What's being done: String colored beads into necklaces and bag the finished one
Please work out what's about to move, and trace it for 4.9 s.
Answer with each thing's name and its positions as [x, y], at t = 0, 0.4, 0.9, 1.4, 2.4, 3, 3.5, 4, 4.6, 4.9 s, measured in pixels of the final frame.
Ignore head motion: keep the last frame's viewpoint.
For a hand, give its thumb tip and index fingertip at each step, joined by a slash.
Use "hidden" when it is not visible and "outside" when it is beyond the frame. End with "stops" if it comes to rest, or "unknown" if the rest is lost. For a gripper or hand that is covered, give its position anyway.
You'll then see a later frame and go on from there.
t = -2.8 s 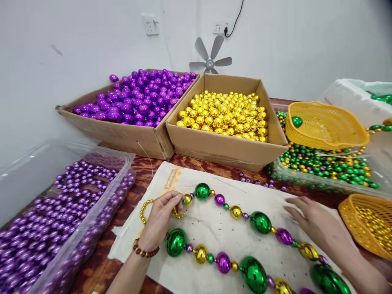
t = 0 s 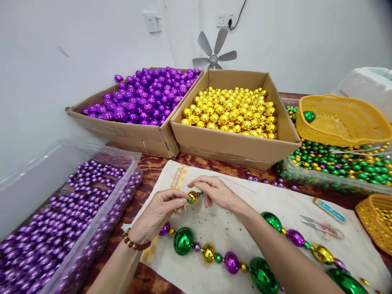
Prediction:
green, gold and purple bead necklace: [231, 262] [231, 262] [231, 262] [234, 262] [233, 262] [278, 253] hidden hidden hidden hidden
left hand: [187, 200]/[189, 199] [186, 195]/[191, 193] [187, 194]/[189, 192] [192, 195]/[199, 192] [178, 175]/[179, 179] [193, 104]/[197, 106] unknown
right hand: [193, 191]/[187, 197] [188, 204]/[184, 207] [193, 210]/[193, 215] [194, 206]/[185, 203] [213, 199]/[213, 205] [289, 86]/[285, 110] unknown

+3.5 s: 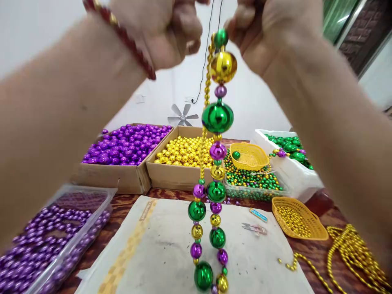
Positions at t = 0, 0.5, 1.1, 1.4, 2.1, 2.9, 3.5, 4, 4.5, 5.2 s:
green, gold and purple bead necklace: [204, 185] [230, 165] [213, 194] [213, 192] [235, 164] [268, 148] [276, 175] [222, 218] [210, 243] [210, 252]

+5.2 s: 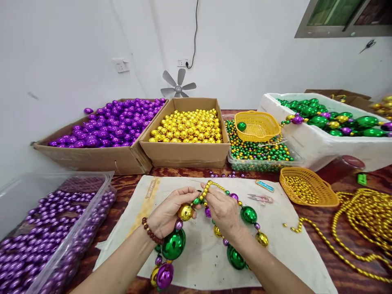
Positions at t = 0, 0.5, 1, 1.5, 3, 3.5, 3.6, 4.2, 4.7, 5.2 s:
green, gold and purple bead necklace: [216, 230] [198, 215] [215, 230] [195, 217] [207, 216] stops
left hand: [200, 195]/[199, 196] [192, 196]/[190, 199] [191, 204]/[190, 206] [186, 197]/[184, 197] [184, 196]/[180, 199] [181, 195]/[183, 195] [181, 196]/[184, 194] [178, 195]/[179, 194] stops
right hand: [208, 197]/[199, 195] [203, 213]/[200, 215] [190, 193]/[188, 199] [198, 195]/[195, 201] [188, 199]/[190, 202] [184, 192]/[182, 194] [184, 192]/[182, 194] [185, 191]/[183, 191] [185, 193]/[185, 192] [187, 193]/[186, 195]

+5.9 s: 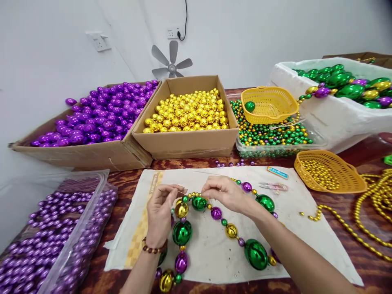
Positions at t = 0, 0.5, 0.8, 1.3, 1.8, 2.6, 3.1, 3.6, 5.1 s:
left hand: [178, 191]/[177, 192] [181, 187]/[177, 190] [188, 186]/[185, 185] [184, 189]/[182, 191] [184, 194]/[179, 196] [179, 191]/[178, 191] [175, 189]/[172, 190] [176, 187]/[173, 188] [179, 187]/[178, 191]
right hand: [204, 193]/[203, 199] [208, 189]/[208, 196] [203, 186]/[204, 192] [182, 171]/[175, 167] [193, 200]/[193, 205] [184, 188]/[182, 190] [210, 174]/[208, 178] [184, 197]/[182, 196] [183, 184]/[182, 186]

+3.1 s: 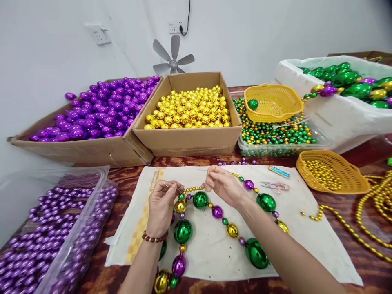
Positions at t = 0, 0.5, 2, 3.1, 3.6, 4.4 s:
pink-handled thread snips: [276, 186] [276, 186] [276, 186] [278, 183] [282, 180] [183, 191]
left hand: [176, 186]/[173, 187] [177, 185]/[174, 185] [181, 184]/[179, 189] [179, 176]/[178, 179] [172, 174]/[175, 174] [173, 174]/[175, 172]
right hand: [212, 172]/[210, 176] [185, 194]/[183, 193] [184, 181]/[184, 183] [284, 185]/[279, 185] [278, 179]/[276, 178] [187, 192]/[190, 191]

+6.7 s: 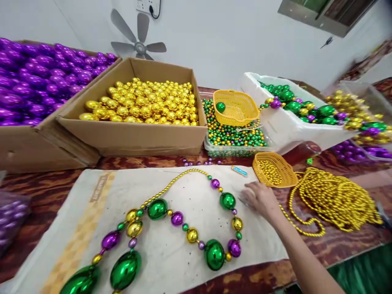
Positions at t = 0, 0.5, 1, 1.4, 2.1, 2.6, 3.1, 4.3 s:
green, gold and purple bead necklace: [178, 220] [179, 221] [178, 222] [161, 201] [164, 192] [167, 188] stops
blue lighter: [240, 171] [240, 169] [174, 173] [156, 165] [149, 157] hidden hidden hidden
right hand: [248, 190]/[246, 187] [242, 171]/[241, 167] [174, 175]/[168, 176] [153, 172]/[152, 169] [147, 160]/[146, 164] [138, 154]/[139, 165] [139, 155]/[144, 165] [142, 162]/[148, 171]

